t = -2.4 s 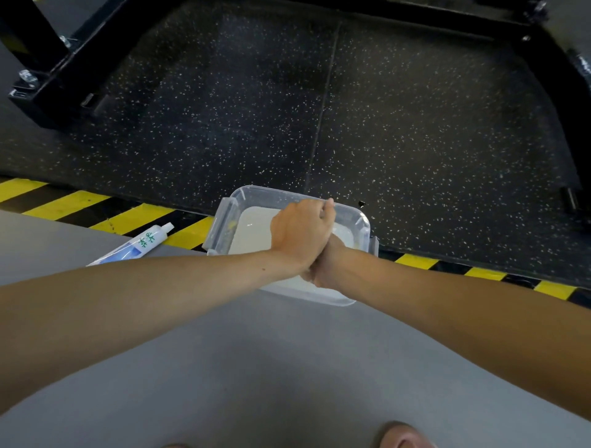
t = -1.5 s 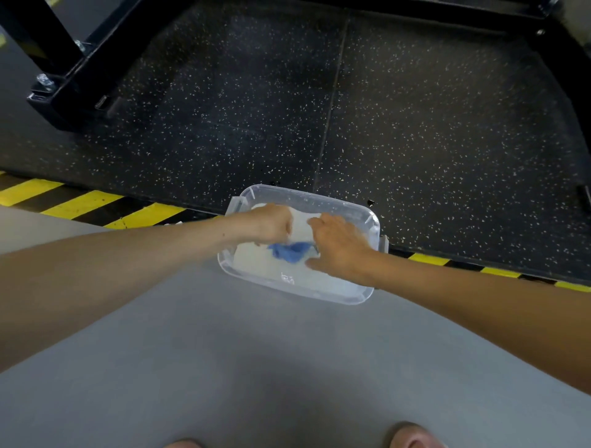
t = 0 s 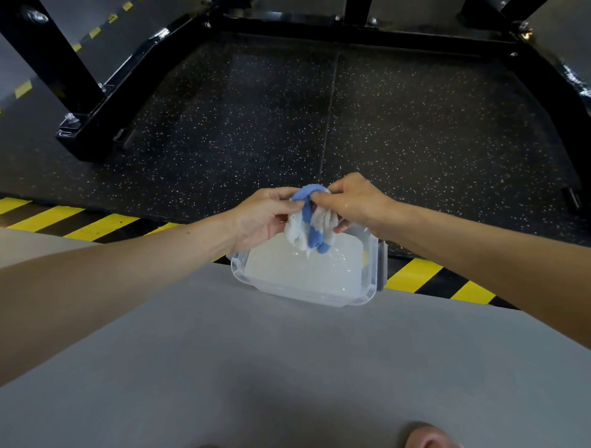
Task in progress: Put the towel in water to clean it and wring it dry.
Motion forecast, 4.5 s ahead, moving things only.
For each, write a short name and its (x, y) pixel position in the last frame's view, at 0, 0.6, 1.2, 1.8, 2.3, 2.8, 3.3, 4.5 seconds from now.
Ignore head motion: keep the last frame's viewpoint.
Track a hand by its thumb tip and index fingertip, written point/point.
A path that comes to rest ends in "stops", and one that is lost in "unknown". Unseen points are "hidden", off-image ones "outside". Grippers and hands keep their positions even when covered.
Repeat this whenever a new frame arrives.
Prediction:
blue and white striped towel: (309, 219) (311, 212) (318, 223) (324, 243) (326, 251) hidden hidden hidden
left hand: (304, 210)/(320, 199) (327, 208)/(329, 209) (325, 209)/(329, 227) (306, 258)/(312, 240) (315, 248)/(317, 252) (308, 247)/(307, 252) (295, 264)/(303, 248) (305, 252)/(310, 250)
right hand: (312, 196)/(315, 211) (328, 219)/(310, 213) (310, 248)/(309, 252) (317, 256)/(305, 248) (319, 273)/(314, 260) (314, 256)/(327, 254) (323, 241)/(321, 238) (321, 243)/(321, 243)

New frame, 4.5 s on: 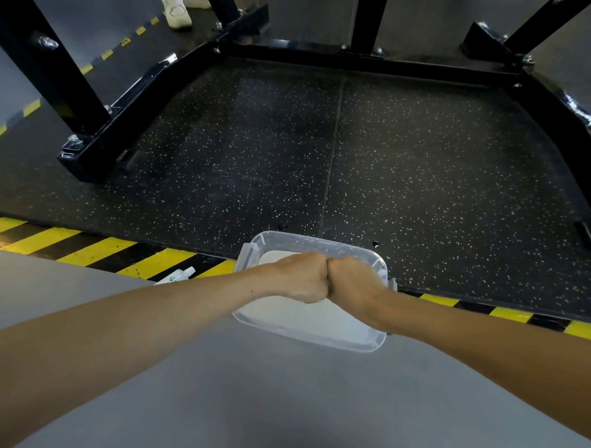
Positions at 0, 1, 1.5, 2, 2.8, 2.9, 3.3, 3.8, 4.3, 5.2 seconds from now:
blue and white striped towel: hidden (332, 265) hidden hidden hidden hidden hidden (319, 242) (336, 200) (329, 177)
left hand: (309, 290)/(315, 288) (303, 284)/(329, 250) (319, 274)/(318, 273) (310, 304)/(316, 292) (312, 313)/(318, 285) (313, 313)/(319, 285) (310, 305)/(318, 285) (310, 227)/(318, 235) (300, 189)/(302, 203) (312, 157)/(316, 158)
right hand: (327, 279)/(327, 280) (317, 297)/(320, 293) (325, 294)/(318, 286) (333, 275)/(310, 229) (352, 291)/(314, 244) (353, 293)/(315, 246) (352, 284)/(314, 243) (305, 245)/(312, 253) (354, 179)/(334, 189) (351, 147)/(351, 154)

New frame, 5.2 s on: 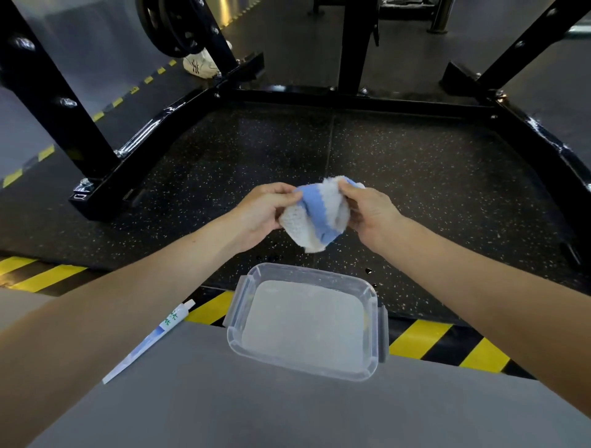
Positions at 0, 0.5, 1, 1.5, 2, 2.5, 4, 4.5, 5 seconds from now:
blue and white striped towel: (317, 212) (301, 192) (330, 223) (332, 212) (310, 202) (316, 203) (309, 199) (316, 183) (316, 207)
left hand: (300, 196)/(303, 198) (272, 142)/(271, 146) (321, 209)/(324, 216) (342, 174)/(345, 179) (299, 178)/(303, 177) (281, 207)/(282, 203) (252, 162)/(263, 157) (254, 165)/(259, 166) (289, 176)/(291, 172)
right hand: (335, 185)/(337, 190) (349, 169)/(354, 185) (329, 172)/(320, 153) (357, 164)/(345, 165) (337, 191)/(323, 198) (361, 175)/(356, 172) (361, 183)/(361, 182) (373, 154)/(372, 157) (343, 178)/(335, 167)

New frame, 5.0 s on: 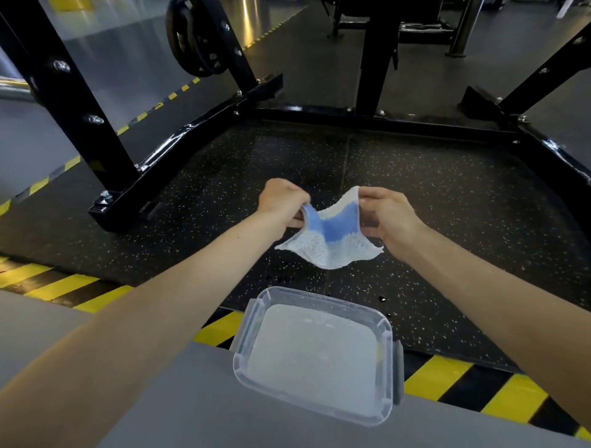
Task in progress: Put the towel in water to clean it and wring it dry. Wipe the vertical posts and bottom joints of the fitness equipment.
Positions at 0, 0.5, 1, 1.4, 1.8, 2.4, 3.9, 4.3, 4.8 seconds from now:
blue and white striped towel: (331, 233) (354, 233) (312, 242) (357, 208) (304, 237) (223, 170) hidden hidden hidden
left hand: (305, 201)/(307, 197) (322, 207)/(334, 184) (314, 214)/(311, 224) (323, 194)/(323, 194) (278, 220)/(281, 218) (214, 125)/(186, 115) unknown
right hand: (359, 205)/(352, 193) (349, 210)/(350, 204) (363, 218)/(366, 217) (385, 217)/(338, 223) (322, 232)/(321, 231) (261, 168)/(222, 206) unknown

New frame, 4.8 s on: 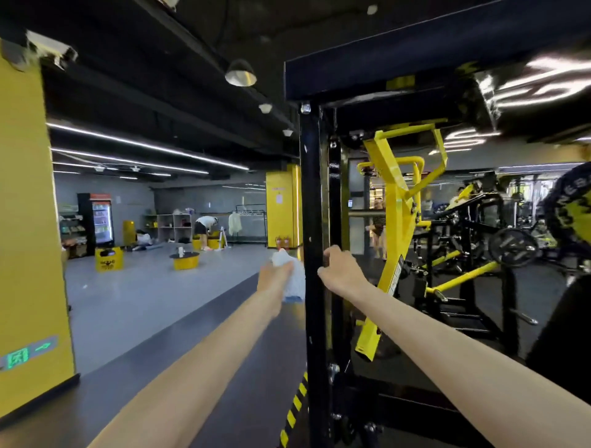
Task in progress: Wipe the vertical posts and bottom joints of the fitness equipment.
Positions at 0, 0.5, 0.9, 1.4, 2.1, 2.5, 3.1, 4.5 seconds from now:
blue and white striped towel: (292, 276) (304, 118) (315, 135) (319, 159) (319, 150) (306, 146) (316, 148) (324, 243)
left hand: (289, 263)/(283, 267) (294, 128)/(300, 121) (299, 141)/(310, 133) (303, 157)/(316, 156) (306, 153)/(319, 147) (293, 153)/(307, 149) (300, 154)/(313, 146) (306, 241)/(317, 241)
right hand: (322, 267)/(325, 256) (299, 216)/(333, 178) (310, 224)/(326, 189) (313, 225)/(329, 189) (314, 226)/(327, 189) (314, 225)/(328, 187) (315, 225)/(328, 189) (306, 311)/(317, 280)

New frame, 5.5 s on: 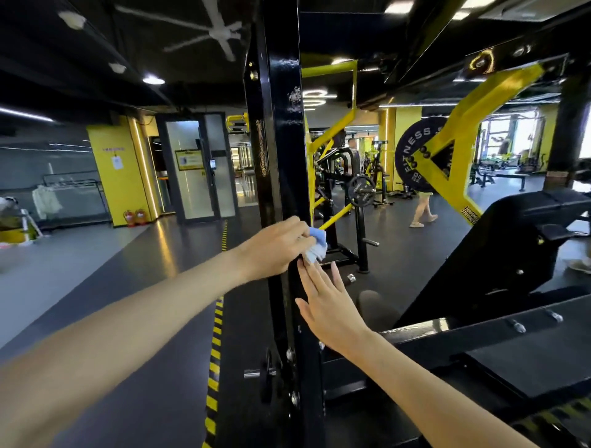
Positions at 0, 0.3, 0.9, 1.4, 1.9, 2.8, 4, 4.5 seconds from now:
blue and white striped towel: (315, 246) (309, 173) (316, 291) (315, 305) (315, 197) (320, 212) (312, 374) (304, 323)
left hand: (289, 248)/(304, 246) (283, 184)/(301, 171) (288, 300)/(308, 296) (292, 308)/(309, 306) (287, 206)/(307, 195) (308, 222)/(314, 210) (283, 397)/(307, 381) (292, 331)/(310, 317)
right hand: (300, 295)/(305, 260) (302, 294)/(306, 261) (305, 339)/(309, 309) (319, 369)/(314, 329) (311, 333)/(314, 295) (309, 368)/(305, 323) (337, 408)/(330, 367) (324, 398)/(327, 349)

